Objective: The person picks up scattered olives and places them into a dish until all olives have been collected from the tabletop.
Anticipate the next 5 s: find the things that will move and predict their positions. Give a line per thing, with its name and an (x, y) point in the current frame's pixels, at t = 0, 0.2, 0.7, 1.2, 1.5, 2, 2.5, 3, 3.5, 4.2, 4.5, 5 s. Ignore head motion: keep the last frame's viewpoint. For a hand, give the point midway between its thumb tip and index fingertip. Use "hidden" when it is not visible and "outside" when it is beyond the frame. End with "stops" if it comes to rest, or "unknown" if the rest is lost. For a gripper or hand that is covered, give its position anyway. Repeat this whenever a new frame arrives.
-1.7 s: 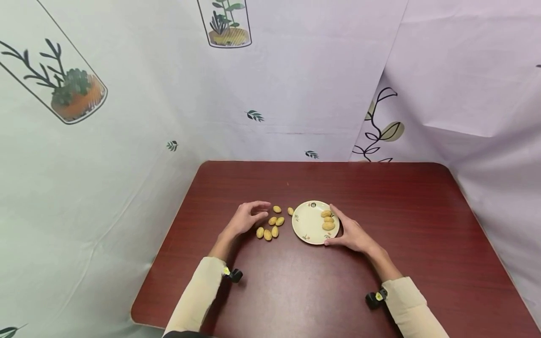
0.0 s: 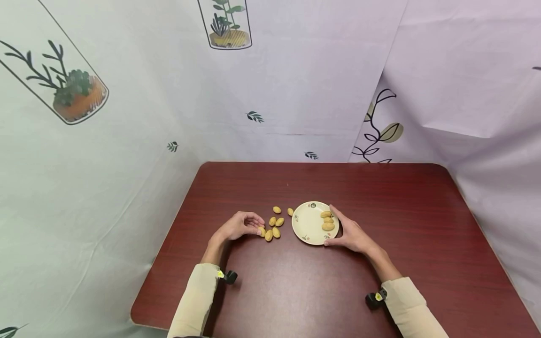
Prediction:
yellow olive: (262, 231) (262, 229) (266, 215) (278, 206) (287, 204) (304, 203) (315, 204) (320, 206) (321, 208) stops
left hand: (259, 231) (258, 229) (262, 214) (275, 205) (285, 203) (303, 203) (314, 203) (319, 204) (321, 207) stops

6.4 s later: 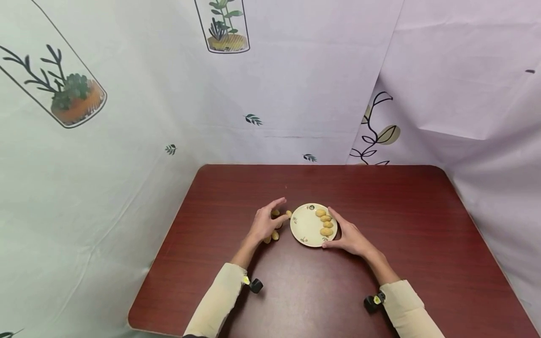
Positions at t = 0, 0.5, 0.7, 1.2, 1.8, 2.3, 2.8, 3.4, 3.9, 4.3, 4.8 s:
yellow olive: (278, 224) (278, 224) (278, 224) (278, 224) (278, 224) (278, 224) (279, 223) (279, 223) (278, 218) (280, 214) (288, 212)
left hand: (283, 209) (275, 215) (275, 217) (274, 221) (275, 222) (277, 223) (277, 223) (277, 222) (275, 218) (277, 215) (285, 214)

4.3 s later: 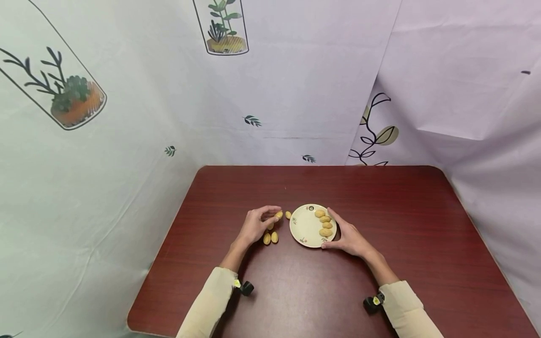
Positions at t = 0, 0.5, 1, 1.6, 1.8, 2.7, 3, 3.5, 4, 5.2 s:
yellow olive: (279, 215) (287, 213) (300, 218) (310, 223) (312, 226) (318, 235) stops
left hand: (276, 216) (284, 214) (298, 220) (309, 225) (311, 228) (317, 238) (318, 239) (319, 241) (318, 241) (314, 231)

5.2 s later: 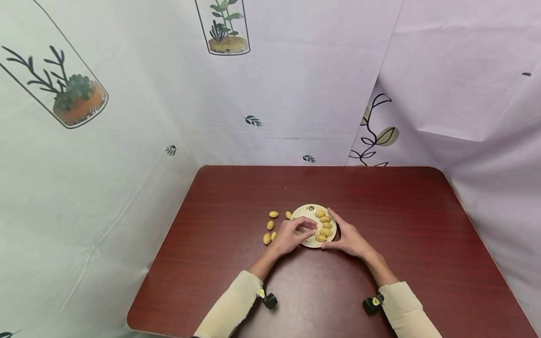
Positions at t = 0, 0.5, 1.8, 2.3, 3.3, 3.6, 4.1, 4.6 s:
left hand: (314, 232) (300, 224) (263, 233) (264, 239) (265, 241) (265, 241) (263, 239) (259, 235)

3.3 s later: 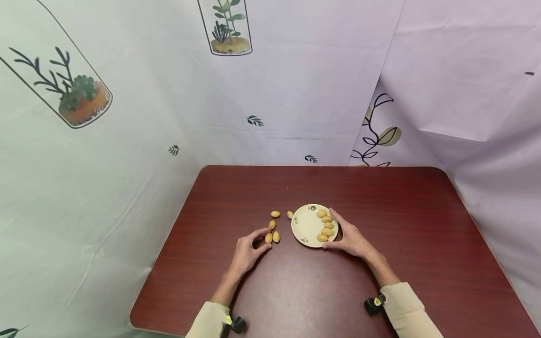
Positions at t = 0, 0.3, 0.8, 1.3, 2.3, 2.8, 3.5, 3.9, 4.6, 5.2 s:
yellow olive: (269, 238) (269, 238) (267, 237) (264, 234) (271, 223) (281, 221) (294, 220) (298, 222) (306, 220) (309, 214)
left hand: (267, 240) (267, 240) (265, 238) (261, 234) (269, 224) (278, 222) (293, 222) (297, 224) (305, 222) (308, 215)

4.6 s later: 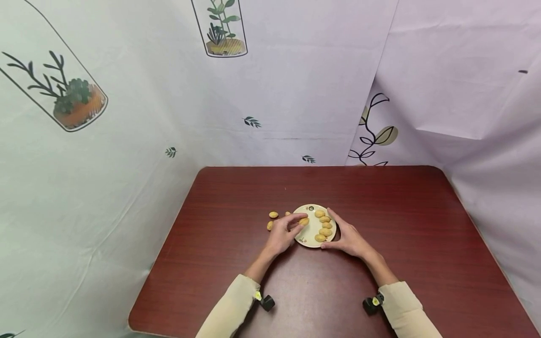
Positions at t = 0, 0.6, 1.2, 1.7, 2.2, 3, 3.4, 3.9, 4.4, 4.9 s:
yellow olive: (303, 221) (307, 214) stops
left hand: (303, 223) (306, 215) (308, 212) (308, 213) (308, 212) (307, 212) (300, 209) (281, 205) (266, 205) (268, 210)

